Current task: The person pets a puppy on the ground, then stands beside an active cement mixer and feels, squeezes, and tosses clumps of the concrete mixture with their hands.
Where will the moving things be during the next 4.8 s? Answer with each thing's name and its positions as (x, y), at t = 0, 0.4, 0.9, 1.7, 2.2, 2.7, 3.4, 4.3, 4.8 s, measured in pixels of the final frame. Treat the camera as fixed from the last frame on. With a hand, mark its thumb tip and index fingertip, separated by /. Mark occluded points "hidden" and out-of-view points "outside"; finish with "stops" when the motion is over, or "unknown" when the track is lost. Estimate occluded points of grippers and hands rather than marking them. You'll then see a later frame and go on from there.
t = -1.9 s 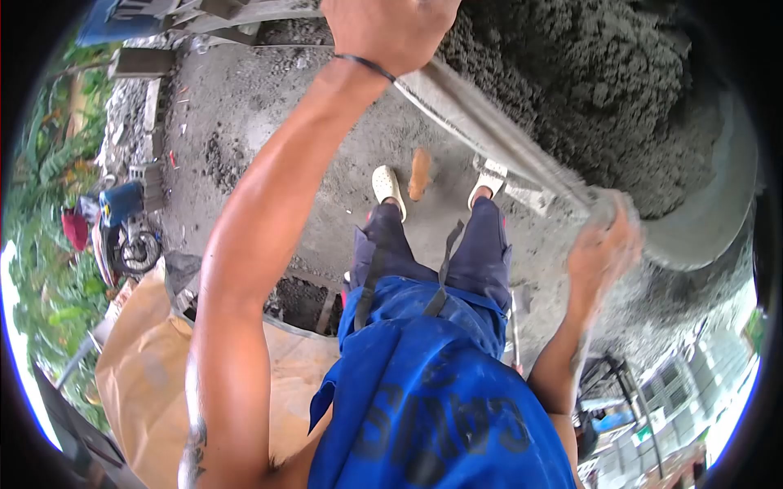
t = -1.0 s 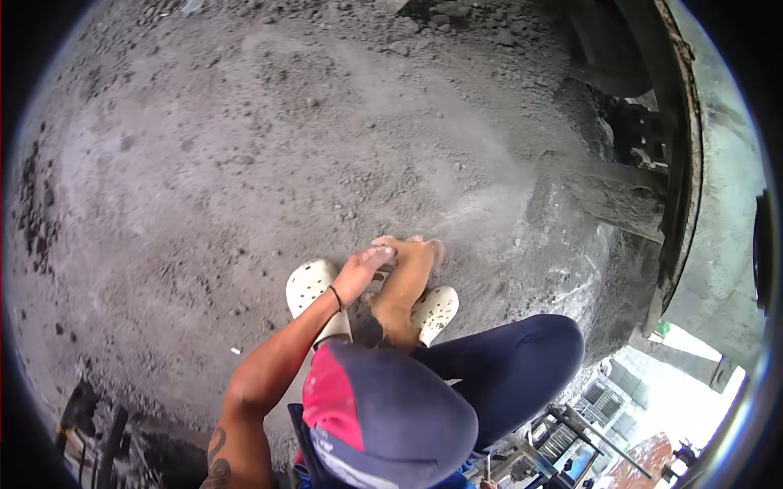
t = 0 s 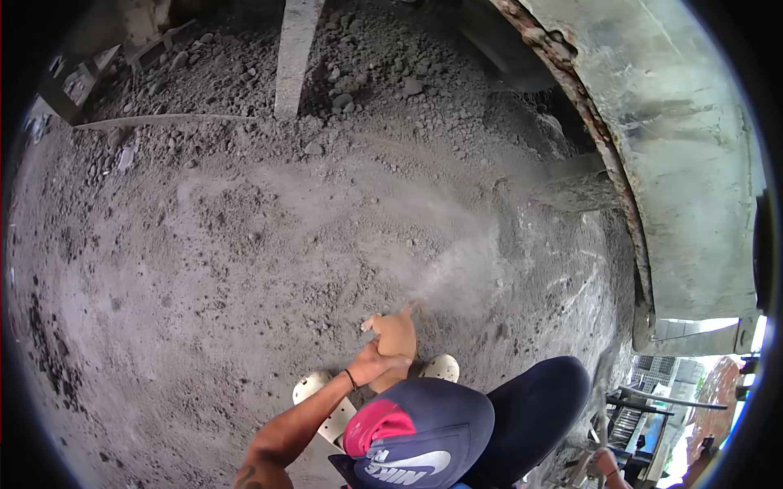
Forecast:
small tan puppy: (394, 346) (436, 264) (493, 127) (514, 128) hidden hidden hidden hidden hidden
left hand: (409, 361)/(399, 339) (444, 233)/(441, 236) (505, 111)/(502, 120) (522, 199)/(516, 206) (337, 371)/(350, 362) unknown
right hand: (638, 445)/(641, 437) (696, 425)/(697, 418) unknown

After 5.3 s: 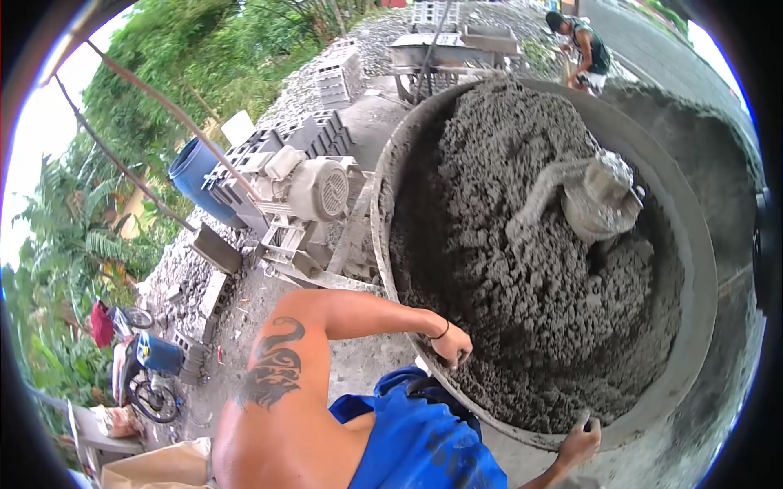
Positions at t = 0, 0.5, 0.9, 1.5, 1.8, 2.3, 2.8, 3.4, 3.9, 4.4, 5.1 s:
left hand: (453, 370)/(462, 361) (361, 141)/(358, 146) (452, 193)/(447, 172) (452, 200)/(452, 168) (454, 238)/(464, 218) (408, 272)/(418, 267) (369, 206)/(366, 206) (373, 209)/(368, 209) (371, 208)/(366, 209) stops
right hand: (590, 412)/(588, 425) (578, 405)/(580, 415) (576, 391)/(577, 403) (527, 335)/(550, 340) (540, 338)/(561, 344) (573, 351)/(596, 350) (516, 342)/(534, 345) (536, 346)/(545, 350) (527, 334)/(530, 336) (516, 342)/(520, 336) (507, 354)/(511, 356)

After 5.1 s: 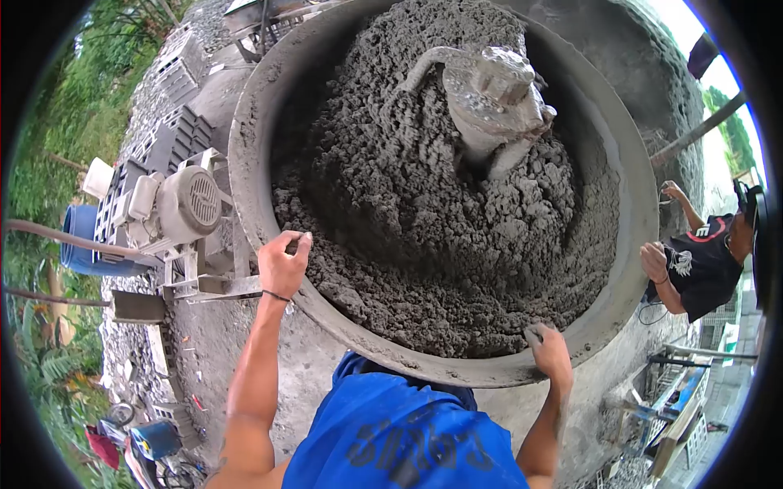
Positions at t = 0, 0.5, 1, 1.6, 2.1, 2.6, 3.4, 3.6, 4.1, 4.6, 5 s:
left hand: (306, 236)/(301, 237) (310, 237)/(303, 238) (310, 234)/(303, 238) (289, 230)/(274, 215) (265, 224)/(230, 202) (252, 228)/(230, 207) (264, 225)/(258, 225) (264, 226)/(259, 228) (259, 226)/(255, 225) (263, 228)/(258, 226) (266, 230)/(260, 228)
right hand: (530, 334)/(531, 331) (541, 338)/(545, 330) (543, 333)/(546, 327) (532, 332)/(536, 324) (513, 313)/(524, 302) (520, 262)/(536, 254) (574, 266)/(586, 254) (553, 275)/(559, 267) (543, 306)/(554, 289) (547, 319)/(554, 314) (544, 322)/(552, 318)

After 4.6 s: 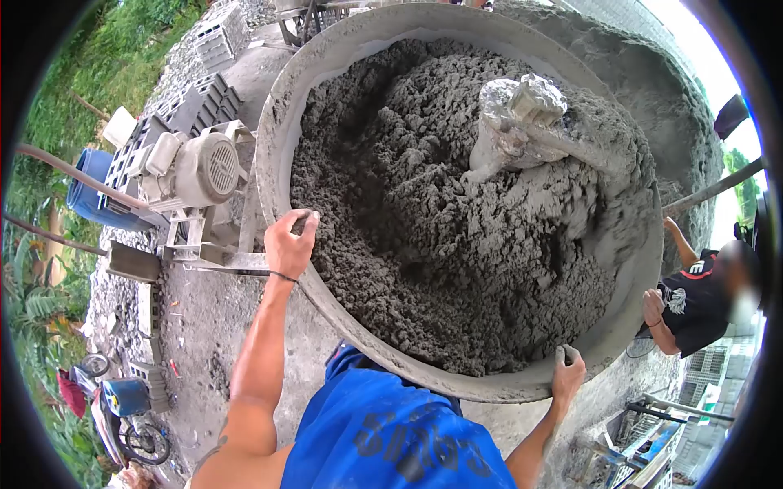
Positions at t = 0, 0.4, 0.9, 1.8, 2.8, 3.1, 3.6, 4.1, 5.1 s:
left hand: (315, 215)/(307, 212) (316, 218)/(308, 214) (319, 217)/(310, 215) (316, 215)/(310, 215) (293, 207)/(287, 205) (283, 200)/(259, 170) (265, 199)/(246, 170) (278, 201)/(265, 183) (351, 101)/(358, 92)
right hand: (561, 349)/(568, 346) (558, 352)/(565, 349) (558, 352)/(564, 349) (561, 350)/(565, 349) (556, 346)/(560, 346) (551, 337)/(562, 334) (512, 299)/(520, 298) (545, 325)/(555, 314) (461, 342)/(471, 339)

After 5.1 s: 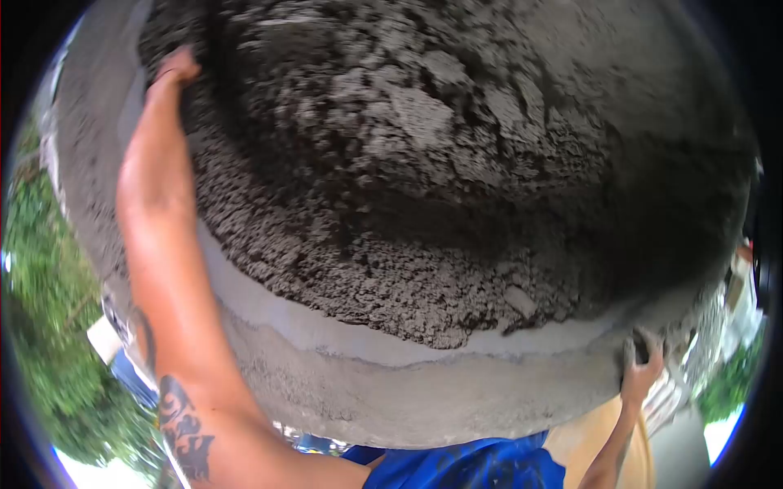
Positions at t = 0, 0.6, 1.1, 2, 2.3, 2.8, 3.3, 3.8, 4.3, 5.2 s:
oblong gray concrete lump: (520, 301) (520, 301) (520, 301) (509, 320) (397, 438) (459, 350) (319, 471) hidden hidden hidden
left hand: (190, 66)/(186, 47) (225, 123)/(223, 107) (456, 401)/(450, 376) (484, 424)/(466, 401) outside (451, 373)/(455, 369) (311, 482)/(312, 479) (237, 407)/(210, 395) (185, 304)/(134, 278) (331, 320)/(326, 289)
right hand: (630, 343)/(639, 329) (620, 353)/(631, 347) (616, 369)/(629, 356) (596, 364)/(609, 342) (592, 373)/(592, 349) (563, 360)/(552, 337) (521, 279)/(503, 266) (581, 278)/(574, 262) (581, 174)/(586, 131) (683, 96)/(672, 74)

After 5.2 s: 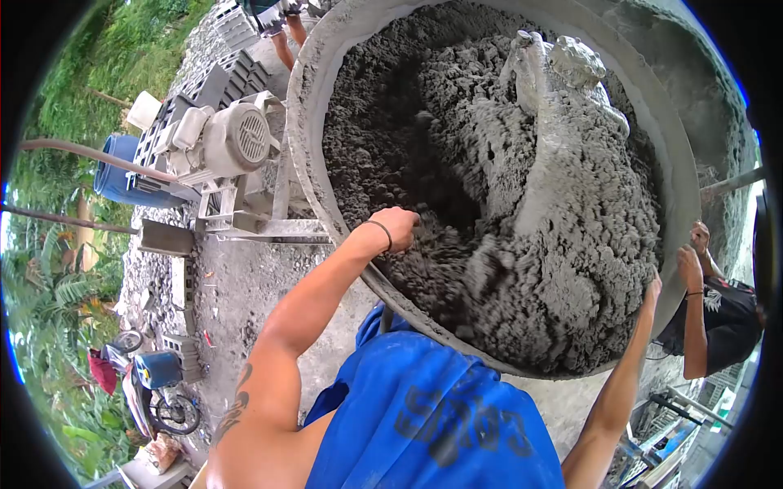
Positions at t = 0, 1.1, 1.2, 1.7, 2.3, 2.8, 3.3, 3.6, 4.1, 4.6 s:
round gray concrete clump: hidden hidden hidden hidden (487, 291) (505, 283) (456, 242) (370, 261) (108, 315) hidden
left hand: (405, 236)/(413, 224) (430, 218)/(437, 205) (441, 219)/(439, 197) (454, 225)/(440, 211) (452, 268)/(451, 248) (435, 302)/(429, 288) (459, 215)/(469, 228) (340, 233)/(362, 227) (109, 342)/(125, 327) (218, 187)/(217, 183)
right hand: (641, 273)/(641, 261) (543, 290)/(544, 290) (545, 280)/(548, 276) (533, 259)/(521, 252) (486, 291)/(493, 291) (501, 282)/(494, 277) (481, 254)/(491, 221) (447, 258)/(447, 222) (520, 219)/(509, 217) (536, 177)/(526, 176)

